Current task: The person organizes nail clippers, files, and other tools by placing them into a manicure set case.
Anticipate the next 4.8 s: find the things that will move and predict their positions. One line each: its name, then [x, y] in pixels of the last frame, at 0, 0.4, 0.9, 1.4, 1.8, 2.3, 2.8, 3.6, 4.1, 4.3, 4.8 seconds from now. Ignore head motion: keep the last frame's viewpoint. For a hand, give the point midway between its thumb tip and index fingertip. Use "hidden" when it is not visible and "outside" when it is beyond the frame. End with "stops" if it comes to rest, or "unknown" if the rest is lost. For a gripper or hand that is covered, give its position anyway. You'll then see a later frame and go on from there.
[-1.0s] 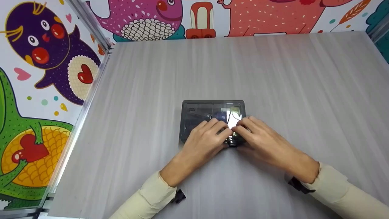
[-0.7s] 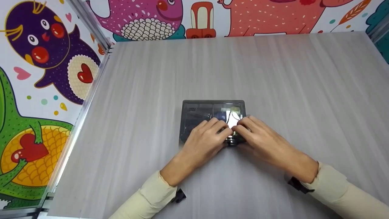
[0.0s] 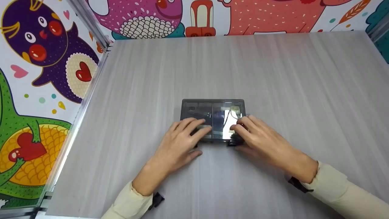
left hand: [206, 143] [193, 137] [194, 139] stops

